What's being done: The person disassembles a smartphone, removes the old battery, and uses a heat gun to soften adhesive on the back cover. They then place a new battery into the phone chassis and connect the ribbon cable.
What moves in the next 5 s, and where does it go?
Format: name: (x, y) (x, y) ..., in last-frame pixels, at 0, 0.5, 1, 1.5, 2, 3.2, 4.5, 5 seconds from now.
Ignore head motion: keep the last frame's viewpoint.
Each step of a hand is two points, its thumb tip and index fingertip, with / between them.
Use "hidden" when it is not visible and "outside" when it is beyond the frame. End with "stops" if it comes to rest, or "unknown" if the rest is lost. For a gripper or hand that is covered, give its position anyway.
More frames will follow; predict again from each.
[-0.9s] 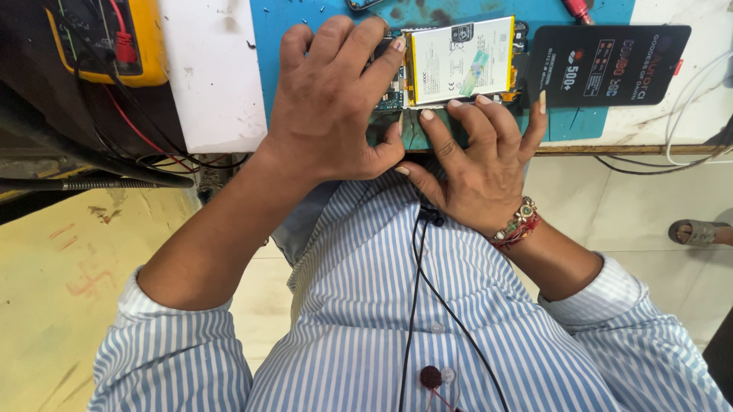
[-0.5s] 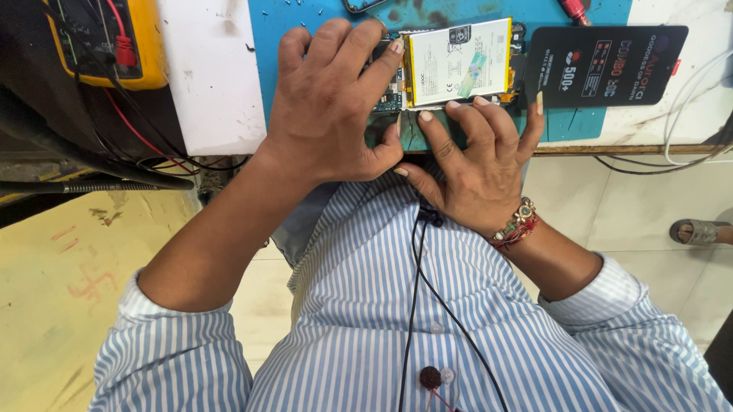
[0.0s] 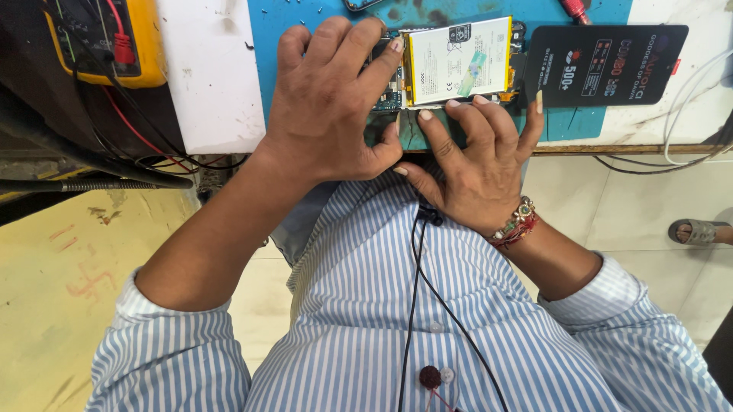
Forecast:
white phone battery with yellow edges: (458, 61) (458, 61) (458, 61) (458, 61) (458, 61) (459, 67) outside outside
left hand: (383, 128)/(383, 51) (385, 127)/(385, 52) (383, 127)/(385, 55) (382, 127)/(384, 55) (382, 128)/(384, 56) (401, 121)/(384, 22) (405, 123)/(387, 40) (397, 121)/(382, 33)
right hand: (403, 170)/(425, 115) (408, 167)/(430, 119) (411, 165)/(415, 146) (412, 164)/(415, 146) (412, 166)/(414, 146) (464, 115)/(496, 15) outside (398, 104)/(413, 88)

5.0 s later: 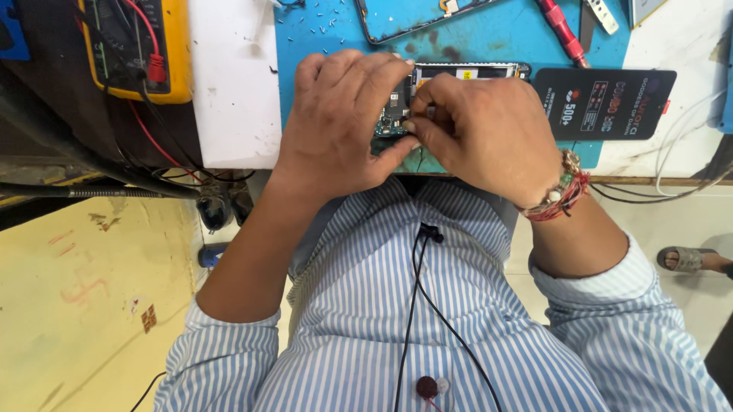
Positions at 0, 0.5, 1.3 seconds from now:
black replacement screen with ribbon cable: (602, 104) (602, 104) (661, 107)
left hand: (410, 142)/(401, 63) (415, 140)/(399, 63) (424, 149)/(413, 59)
right hand: (412, 127)/(427, 112) (447, 137)/(461, 122) (609, 147)/(682, 73)

